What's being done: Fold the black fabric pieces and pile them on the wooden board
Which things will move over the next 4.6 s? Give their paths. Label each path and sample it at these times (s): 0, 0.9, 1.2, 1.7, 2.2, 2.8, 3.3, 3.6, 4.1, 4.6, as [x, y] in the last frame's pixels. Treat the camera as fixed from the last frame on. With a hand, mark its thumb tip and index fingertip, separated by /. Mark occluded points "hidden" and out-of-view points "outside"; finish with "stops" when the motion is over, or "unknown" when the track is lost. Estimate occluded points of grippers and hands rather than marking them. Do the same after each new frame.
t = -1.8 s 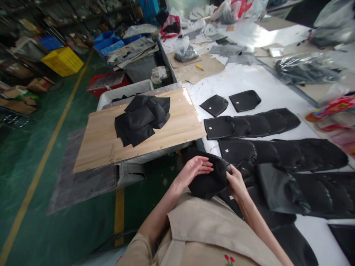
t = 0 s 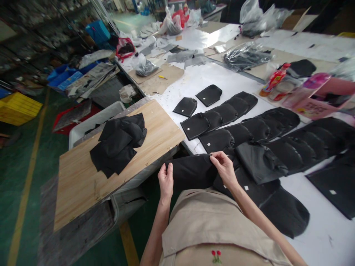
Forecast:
black fabric piece: [193, 171] [193, 173] [196, 174] [200, 175] [197, 177] [196, 177] [195, 177] [194, 175] [191, 178] [191, 176]
left hand: [171, 164]/[174, 165] [170, 163]/[173, 162] [173, 164]/[176, 165] [192, 168]/[189, 172] [190, 169]/[188, 175] [190, 170]/[187, 175] [192, 173]/[182, 175] [187, 176]/[177, 176] [182, 182]/[175, 176] [179, 178]/[176, 178]
right hand: [211, 157]/[213, 158] [211, 157]/[213, 158] [210, 157]/[212, 158] [210, 159]/[211, 160] [209, 161]/[210, 163] [208, 161]/[211, 162] [207, 162]/[211, 163] [207, 162]/[211, 163] [203, 164]/[209, 165] [201, 167]/[205, 168]

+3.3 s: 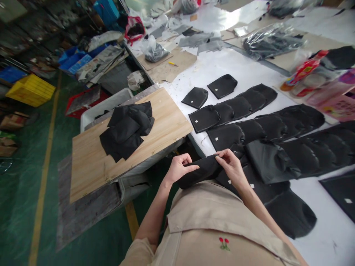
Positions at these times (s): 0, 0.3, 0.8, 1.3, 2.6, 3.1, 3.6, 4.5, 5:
black fabric piece: [202, 170] [202, 168] [197, 171] [198, 169] [206, 172] [210, 175] stops
left hand: [199, 166]/[189, 167] [194, 168]/[184, 167] [189, 173]/[182, 167] [186, 169]/[182, 169] [209, 166]/[205, 169] [208, 167]/[206, 170] stops
right hand: [217, 156]/[221, 158] [216, 156]/[220, 158] [212, 158]/[217, 160] [209, 161]/[213, 162] [209, 170]/[211, 171] [210, 166]/[211, 165] [212, 167]/[212, 165] [211, 173]/[211, 170] [213, 170]/[213, 170]

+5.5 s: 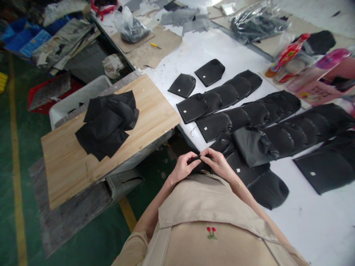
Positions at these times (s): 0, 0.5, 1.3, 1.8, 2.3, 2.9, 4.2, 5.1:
black fabric piece: [201, 167] [194, 166] [191, 160] [190, 158] [194, 157] [192, 159] [193, 161] [196, 163]
left hand: [201, 161]/[200, 161] [195, 158]/[191, 163] [181, 153]/[179, 159] [175, 150]/[173, 156] [176, 151]/[173, 158] [176, 152]/[175, 158] [193, 150]/[193, 155] [196, 154]/[194, 157]
right hand: [201, 157]/[202, 158] [200, 159]/[203, 158] [205, 154]/[207, 157] [206, 154]/[207, 156] [211, 150]/[213, 154] [207, 148]/[209, 154] [197, 154]/[202, 156] [199, 155]/[201, 154]

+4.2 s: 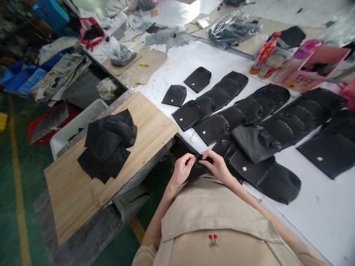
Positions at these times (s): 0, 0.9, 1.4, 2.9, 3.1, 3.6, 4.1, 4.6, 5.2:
black fabric piece: [197, 168] [201, 170] [205, 172] [205, 173] [204, 174] [199, 174] [194, 176] [191, 175] [186, 177]
left hand: [195, 158]/[196, 162] [199, 160]/[198, 164] [202, 163]/[201, 166] [205, 166]/[202, 166] [204, 165]/[201, 167] [197, 164]/[193, 170] [191, 165]/[190, 171] [189, 166]/[188, 174] [188, 166]/[187, 172]
right hand: [200, 160]/[205, 161] [202, 161]/[204, 160] [205, 162]/[205, 157] [205, 163]/[208, 163] [205, 164]/[209, 164] [204, 167]/[208, 167] [200, 165]/[204, 168] [195, 167]/[200, 169] [192, 167]/[196, 168]

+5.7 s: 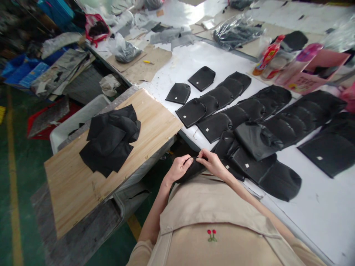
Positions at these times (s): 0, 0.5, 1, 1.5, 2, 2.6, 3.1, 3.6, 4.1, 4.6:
black fabric piece: [192, 169] [192, 165] [193, 163] [192, 159] [253, 158] stops
black fabric piece: [258, 140] [258, 140] [258, 140] [258, 140] [262, 136] [253, 119] [207, 142] [211, 144] [204, 152] [194, 162]
left hand: [192, 159]/[190, 166] [177, 152]/[174, 161] [177, 151]/[179, 156] unknown
right hand: [196, 158]/[200, 159] [212, 146]/[212, 152] [209, 141]/[210, 149] [218, 139]/[218, 149] [251, 148]/[252, 149] [254, 146]/[248, 147] [235, 141]/[231, 144] [232, 135]/[232, 137] [216, 143]/[215, 143] [199, 150]/[200, 151]

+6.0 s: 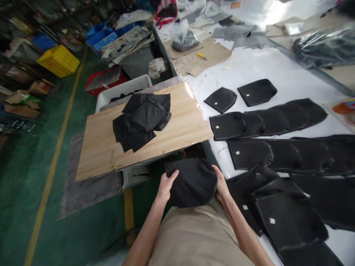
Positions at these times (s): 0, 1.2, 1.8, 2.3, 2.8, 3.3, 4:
black fabric piece: [191, 183] [181, 198] [186, 248] outside outside [185, 263] [182, 235]
left hand: [178, 171]/[178, 169] [167, 197]/[169, 199] [164, 246]/[167, 249] outside outside [155, 262]/[160, 259] [157, 230]/[162, 228]
right hand: [206, 172]/[207, 166] [187, 187]/[190, 187] [197, 230]/[201, 227] [204, 246]/[208, 240] [203, 256]/[207, 246] [200, 244]/[204, 240] [191, 225]/[198, 227]

